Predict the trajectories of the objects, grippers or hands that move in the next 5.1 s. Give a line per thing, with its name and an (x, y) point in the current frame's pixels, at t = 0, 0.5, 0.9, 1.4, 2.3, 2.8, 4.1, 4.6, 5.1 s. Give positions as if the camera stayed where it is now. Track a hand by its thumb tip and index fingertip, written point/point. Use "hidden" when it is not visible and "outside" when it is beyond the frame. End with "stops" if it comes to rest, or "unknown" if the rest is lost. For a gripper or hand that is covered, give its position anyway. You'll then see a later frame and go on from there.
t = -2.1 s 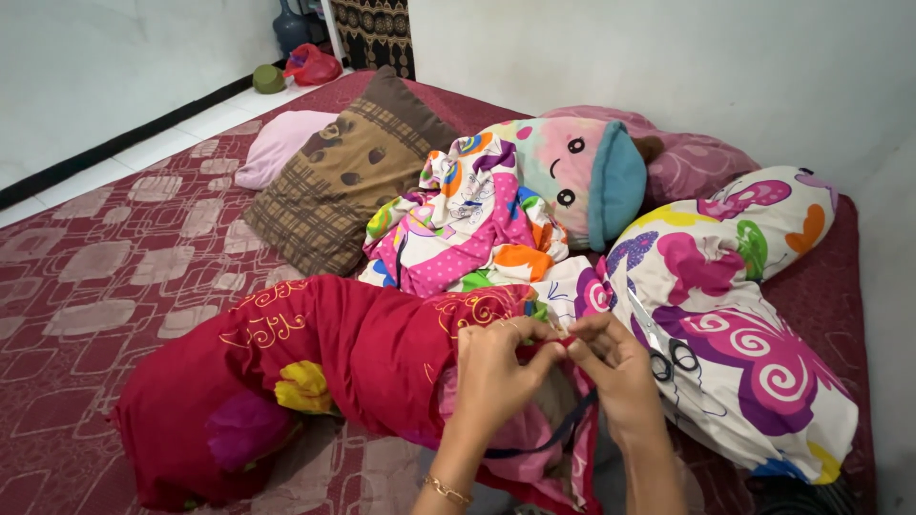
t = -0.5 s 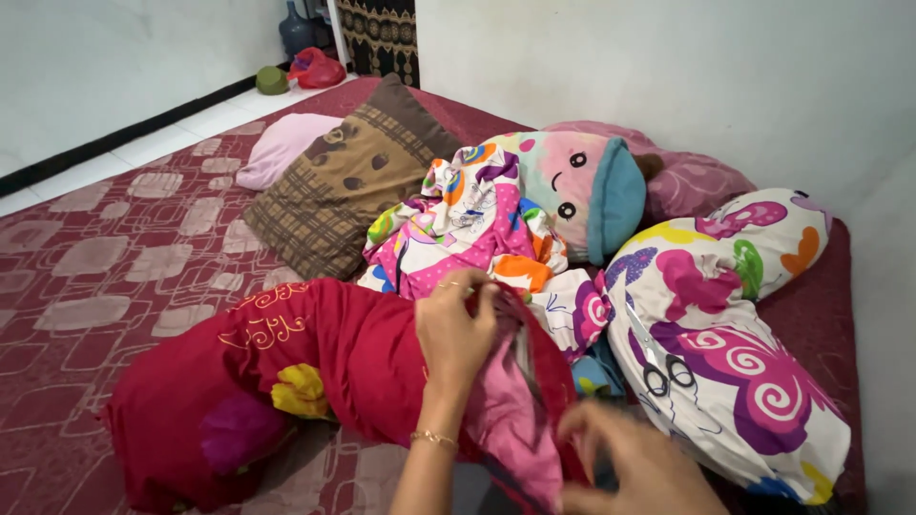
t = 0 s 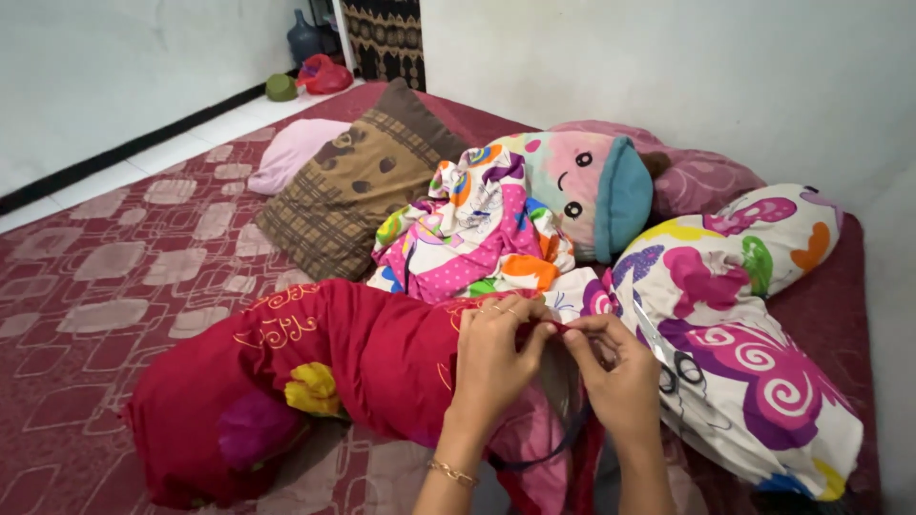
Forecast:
left hand: (551, 326)/(549, 325) (573, 345)/(567, 346) (580, 360)/(574, 344) (567, 354)/(558, 346) (564, 339)/(563, 336) (572, 346)/(561, 345) (560, 356)/(560, 356) (568, 366)/(543, 332) (539, 338)/(532, 342)
right hand: (568, 334)/(569, 333) (579, 345)/(582, 344) (573, 354)/(568, 335) (581, 341)/(576, 344) (589, 338)/(584, 341) (581, 342)/(580, 345) (567, 357)/(568, 358) (563, 355)/(558, 357) (569, 346)/(565, 343)

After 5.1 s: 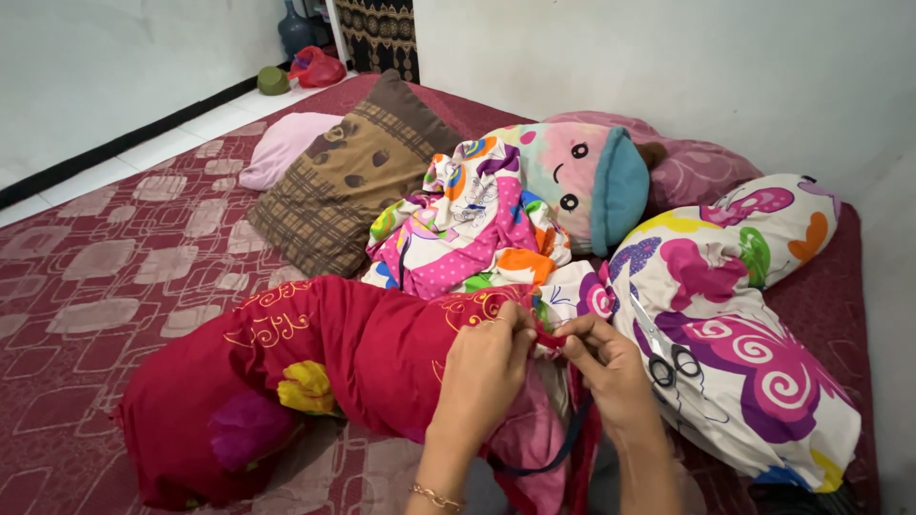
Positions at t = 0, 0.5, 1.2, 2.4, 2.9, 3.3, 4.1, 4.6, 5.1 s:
dark navy drawstring: (555, 461) (553, 462) (551, 466) (546, 472) (541, 473) (542, 466) (542, 468) (538, 461) (536, 442)
left hand: (531, 331)/(524, 335) (542, 340)/(538, 342) (542, 353)/(530, 346) (515, 345)/(511, 339) (513, 346)/(507, 338) (514, 345)/(507, 347) (516, 348)/(512, 343) (516, 356)/(513, 356) (507, 343)/(510, 344)
right hand: (562, 338)/(558, 335) (556, 341)/(554, 339) (548, 343)/(543, 340) (535, 338)/(532, 334) (522, 340)/(523, 337) (528, 340)/(527, 342) (527, 343)/(529, 349) (517, 352)/(519, 351) (556, 372)/(562, 368)

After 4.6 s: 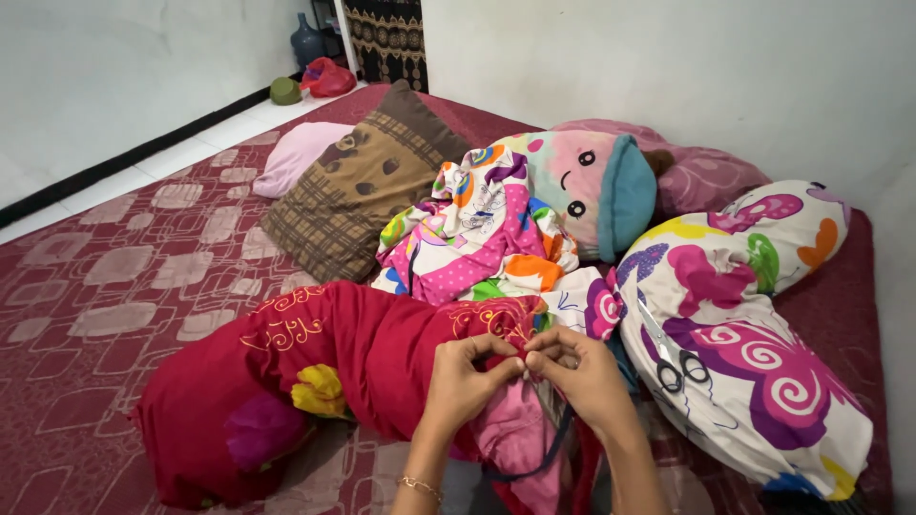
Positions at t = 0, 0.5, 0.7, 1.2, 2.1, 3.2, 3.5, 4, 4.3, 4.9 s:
dark navy drawstring: (545, 463) (544, 445) (543, 442) (539, 427) (558, 462) (574, 472) (576, 468) (576, 477) (575, 474) (572, 454)
left hand: (524, 360)/(521, 359) (515, 347)/(518, 348) (511, 339)/(513, 335) (454, 299)/(455, 297) (517, 330)/(514, 325) (561, 387)/(542, 361) (546, 373)/(548, 373) (553, 386)/(549, 380) (555, 390)/(535, 357) (497, 390)/(522, 349)
right hand: (525, 356)/(527, 354) (563, 376)/(570, 373) (591, 398)/(595, 390) (608, 423)/(604, 410) (530, 343)/(530, 324) (557, 381)/(565, 373) (558, 379)/(568, 368) (548, 399)/(548, 364) (551, 379)/(557, 371) (569, 346)/(575, 340)

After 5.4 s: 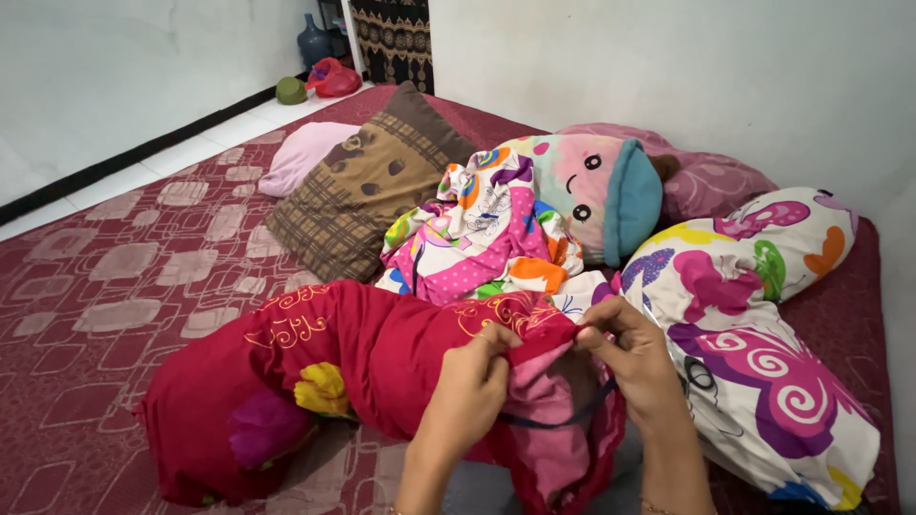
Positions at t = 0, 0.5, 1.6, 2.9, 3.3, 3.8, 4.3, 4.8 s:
dark navy drawstring: (564, 422) (576, 435) (568, 446) (571, 449) (547, 419) (534, 392) (514, 427) (569, 461)
left hand: (494, 364)/(518, 350) (560, 358)/(548, 358) (550, 375)/(531, 358) (546, 368)/(543, 366) (508, 321)/(508, 321) (446, 294)/(449, 293) (423, 284)/(426, 284) (522, 324)/(525, 324)
right hand: (578, 330)/(588, 329) (570, 352)/(580, 348) (553, 374)/(555, 367) (552, 376)/(569, 363) (570, 358)/(585, 350) (605, 395)/(598, 379) (565, 481)/(565, 431) (566, 363)/(575, 329)

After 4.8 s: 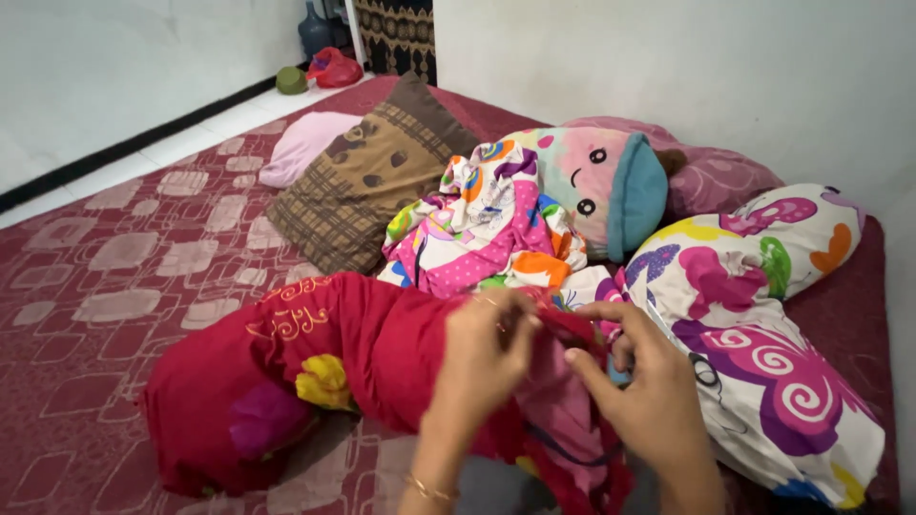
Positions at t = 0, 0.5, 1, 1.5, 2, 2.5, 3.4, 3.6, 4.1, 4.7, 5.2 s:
dark navy drawstring: (572, 456) (593, 447) (594, 457) (595, 443) (606, 440) (597, 439) (572, 449) (573, 450) (572, 452) (568, 457) (576, 449)
left hand: (526, 318)/(530, 318) (581, 349)/(579, 348) (597, 376)/(563, 344) (538, 348)/(545, 346) (582, 351)/(575, 343) (578, 357)/(576, 358) (573, 381)/(554, 361) (552, 378)/(551, 366) (547, 375)/(555, 369) (547, 382)/(533, 357) (555, 356)/(545, 355)
right hand: (571, 357)/(580, 324) (599, 348)/(600, 342) (584, 363)/(579, 357) (593, 333)/(598, 334) (603, 346)/(607, 343) (589, 360)/(593, 363) (568, 376)/(572, 369) (568, 376)/(574, 364) (557, 381)/(565, 362) (548, 375)/(547, 370) (557, 355)/(561, 349)

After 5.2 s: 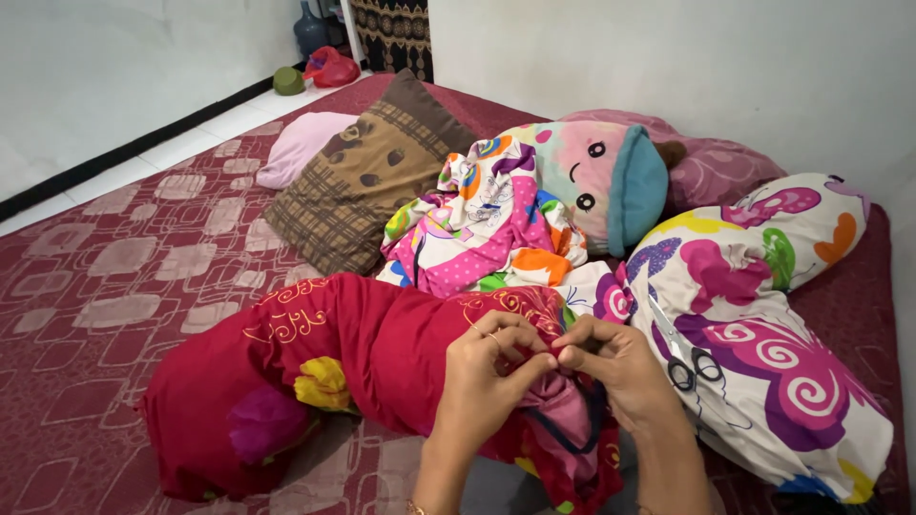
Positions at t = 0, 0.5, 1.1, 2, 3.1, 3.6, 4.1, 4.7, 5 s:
dark navy drawstring: (577, 449) (577, 452) (580, 459) (574, 460) (578, 457) (572, 435) (542, 384) (530, 351) (527, 350)
left hand: (553, 356)/(542, 354) (542, 356)/(545, 344) (563, 364)/(555, 355) (542, 363)/(537, 366) (535, 365)/(534, 363) (527, 354)/(523, 355) (494, 326)/(492, 330) (447, 303)/(447, 300) (446, 304)/(445, 303)
right hand: (556, 354)/(560, 347) (554, 351)/(564, 344) (559, 364)/(544, 335) (546, 367)/(554, 356) (545, 362)/(554, 354) (542, 359)/(551, 351) (594, 367)/(590, 343) (612, 361)/(617, 349) (596, 356)/(605, 352)

